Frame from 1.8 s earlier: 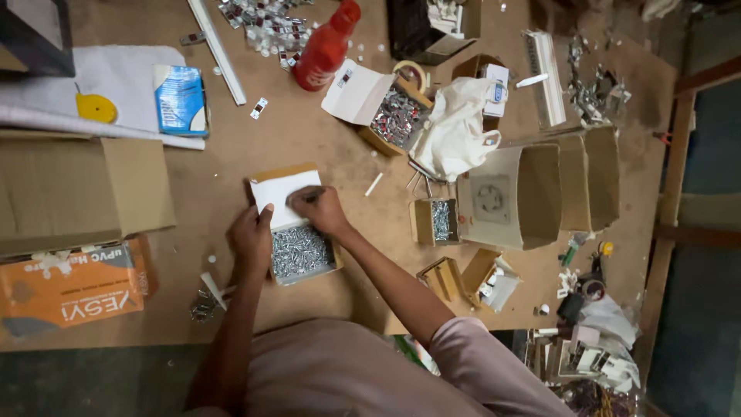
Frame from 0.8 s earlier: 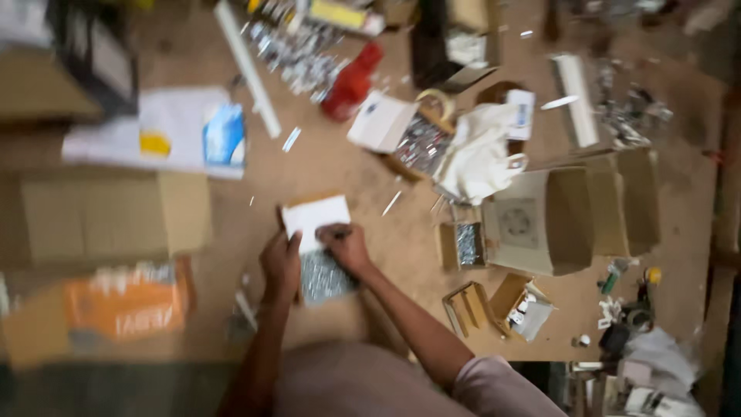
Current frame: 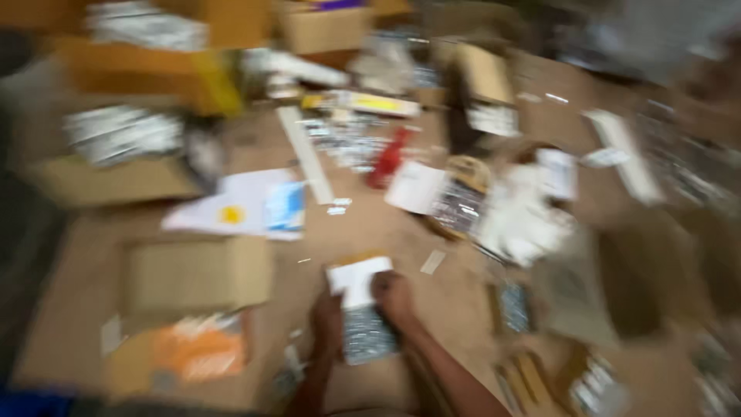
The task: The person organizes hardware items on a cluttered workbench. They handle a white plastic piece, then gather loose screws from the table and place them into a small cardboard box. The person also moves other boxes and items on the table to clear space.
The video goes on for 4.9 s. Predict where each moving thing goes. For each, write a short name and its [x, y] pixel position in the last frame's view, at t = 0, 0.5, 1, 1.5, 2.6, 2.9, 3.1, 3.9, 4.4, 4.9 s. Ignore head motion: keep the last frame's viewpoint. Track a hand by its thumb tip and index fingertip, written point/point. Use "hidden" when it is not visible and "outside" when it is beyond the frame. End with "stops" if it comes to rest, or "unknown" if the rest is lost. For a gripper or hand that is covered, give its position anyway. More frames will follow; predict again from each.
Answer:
black pen: hidden hidden [416, 291] [496, 371] [494, 389] [476, 400] [460, 416] [437, 403] [416, 368] [371, 334]
black pen cap: hidden hidden hidden hidden [409, 363] [422, 358] [425, 371] hidden hidden hidden
left hand: [345, 290]/[340, 287] [344, 289]/[342, 289] [334, 286]/[325, 282] [428, 387]/[444, 335] [411, 332]/[418, 338] [419, 348]/[425, 331] [421, 352]/[426, 332] [420, 358]/[423, 343] [402, 339]/[410, 336] [350, 326]/[341, 314]
right hand: [376, 290]/[380, 295] [368, 288]/[368, 289] [399, 292]/[395, 283] [488, 366]/[468, 371] [490, 392]/[479, 377] [472, 405]/[466, 396] [456, 414]/[451, 401] [436, 400]/[440, 388] [412, 373]/[417, 355] [418, 367]/[412, 357]

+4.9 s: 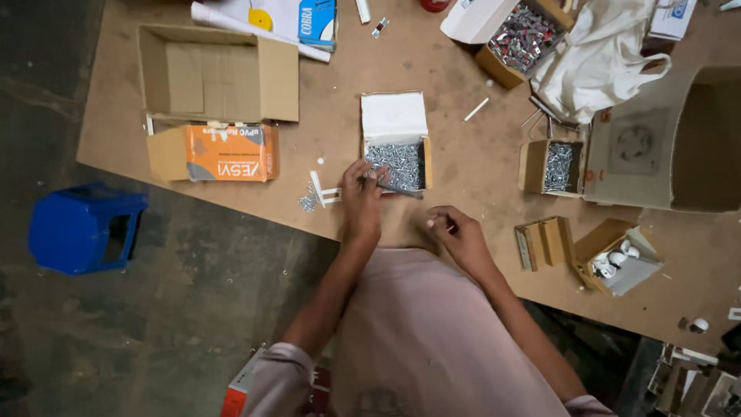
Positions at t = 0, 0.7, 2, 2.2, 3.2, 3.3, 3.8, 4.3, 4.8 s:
black pen: [396, 189] [394, 173] stops
handful of loose screws: [308, 200] [308, 200] [308, 200] [308, 200] [308, 200] [308, 200] [308, 200] [292, 189] [281, 191]
white U-shaped plastic piece: [330, 196] [330, 196] [330, 196] [330, 196] [330, 196] [330, 196] [330, 196] [331, 181] [342, 187]
left hand: [374, 172]/[366, 161] [365, 140]/[350, 130] [371, 187]/[366, 183] [372, 186]/[367, 184] [331, 202]/[323, 203] [330, 200]/[324, 204] [329, 197]/[326, 204] [322, 196]/[321, 199] [298, 210]/[282, 187]
right hand: [437, 221]/[432, 212] [448, 209]/[447, 205] [417, 183]/[419, 171] [419, 186]/[417, 180] [413, 155]/[426, 126] [427, 154]/[436, 137] [363, 218]/[355, 205] [322, 199]/[317, 180] [305, 208]/[307, 182]

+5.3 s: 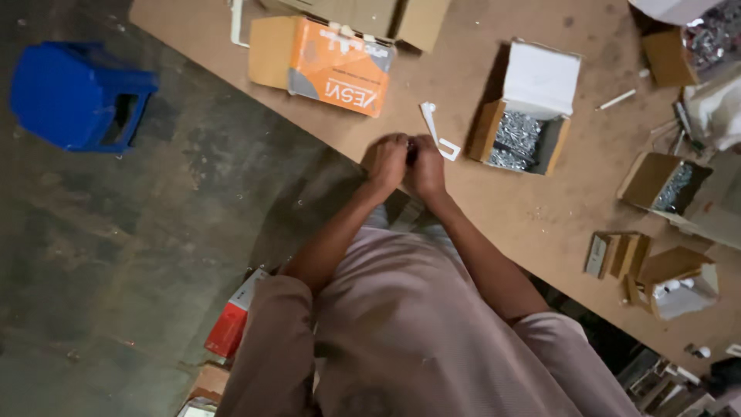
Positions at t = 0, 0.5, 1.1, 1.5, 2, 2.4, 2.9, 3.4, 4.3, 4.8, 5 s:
handful of loose screws: [411, 151] [421, 147] [459, 180] [440, 189] [432, 183] [451, 187] [449, 192] [461, 203] [474, 220] [499, 223] [497, 222]
left hand: [402, 152]/[405, 142] [429, 179]/[437, 155] [417, 150]/[419, 136] [418, 144]/[413, 145] [432, 159]/[427, 154] [428, 140]/[425, 139] [426, 146]/[427, 143] [437, 165]/[433, 160] [412, 66]/[392, 64] [490, 90]/[480, 80] [499, 209]/[503, 201]
right hand: [410, 156]/[409, 140] [431, 141]/[427, 146] [462, 163]/[455, 172] [444, 169]/[435, 175] [435, 169]/[426, 170] [455, 168]/[443, 174] [451, 169]/[447, 180] [463, 177]/[460, 190] [470, 202]/[467, 210] [501, 202]/[481, 199] [501, 198]/[483, 198]

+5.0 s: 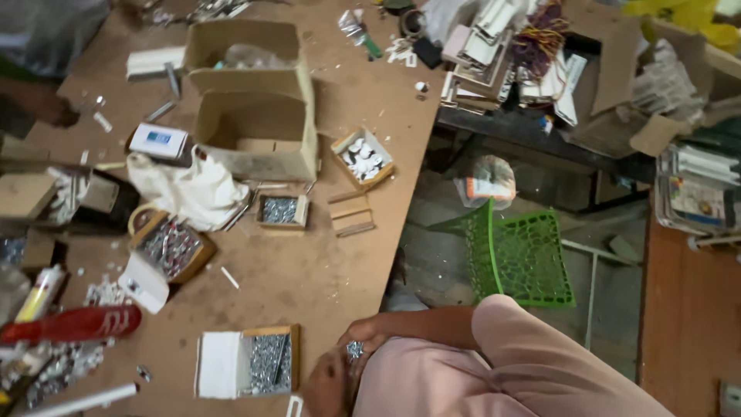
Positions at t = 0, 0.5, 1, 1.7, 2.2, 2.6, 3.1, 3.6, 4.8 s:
handful of loose screws: [354, 349] hidden hidden hidden hidden [362, 335] [364, 331] [362, 331] [363, 325]
left hand: [340, 356]/[333, 352] [376, 364]/[378, 362] [361, 362]/[355, 365] [350, 358]/[354, 348] [361, 371]/[352, 356] [312, 371]/[308, 365] [279, 364]/[254, 368] [285, 363]/[272, 362] [277, 362]/[272, 354]
right hand: [336, 342]/[339, 358] [337, 310]/[347, 315] [331, 316]/[349, 317] [332, 326]/[346, 324] [337, 332]/[351, 327] [340, 333]/[347, 335] [344, 332]/[353, 342] stops

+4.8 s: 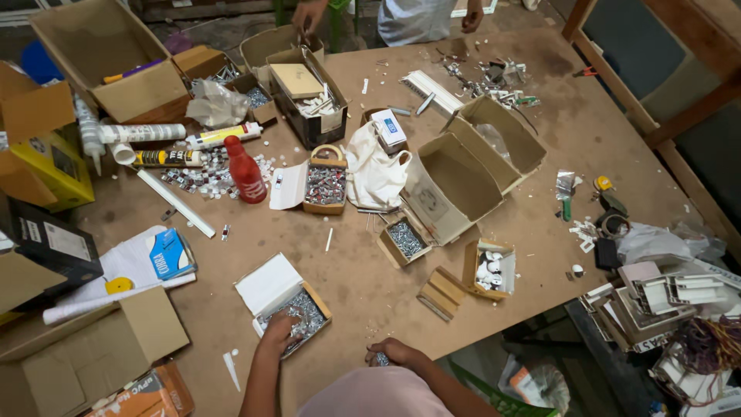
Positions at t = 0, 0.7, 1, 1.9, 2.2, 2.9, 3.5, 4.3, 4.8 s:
handful of loose screws: [380, 359] [377, 350] [360, 329] [303, 299] [319, 349] [312, 358] [305, 366] [291, 369] [293, 363]
left hand: [303, 318]/[304, 309] [302, 318]/[297, 306] [291, 319]/[284, 318] [303, 337]/[304, 325] [303, 341]/[309, 328] [304, 347]/[323, 335] [300, 353]/[312, 342] [286, 359]/[291, 347] [298, 347]/[307, 343]
right hand: [365, 346]/[363, 359] [363, 337]/[364, 349] [356, 322]/[348, 323] [293, 285]/[296, 298] [311, 331]/[311, 338] [304, 376]/[281, 367] [303, 337]/[297, 324] [294, 332]/[285, 329] [301, 362]/[296, 355]

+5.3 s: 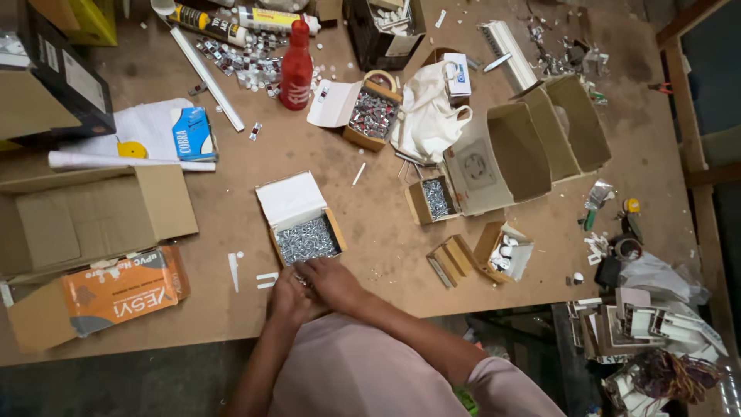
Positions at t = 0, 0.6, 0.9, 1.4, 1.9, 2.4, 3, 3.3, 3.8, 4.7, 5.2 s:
handful of loose screws: [301, 277] [303, 248] hidden hidden hidden hidden hidden hidden hidden hidden hidden
left hand: [297, 269]/[308, 264] [296, 247]/[298, 237] [313, 275]/[313, 250] [235, 286]/[195, 283] [276, 275]/[252, 259] [267, 251]/[246, 237] [240, 238]/[239, 226] [239, 215]/[247, 207] [276, 245]/[268, 237] [274, 238]/[274, 242] [283, 259]/[275, 261]
right hand: [309, 281]/[299, 264] [311, 259]/[305, 241] [310, 279]/[304, 268] [356, 265]/[369, 236] [351, 274]/[368, 243] [348, 270]/[363, 236] [354, 278]/[366, 244] [354, 282]/[367, 248] [347, 263]/[355, 235] [330, 224]/[323, 211] [323, 255]/[322, 248]

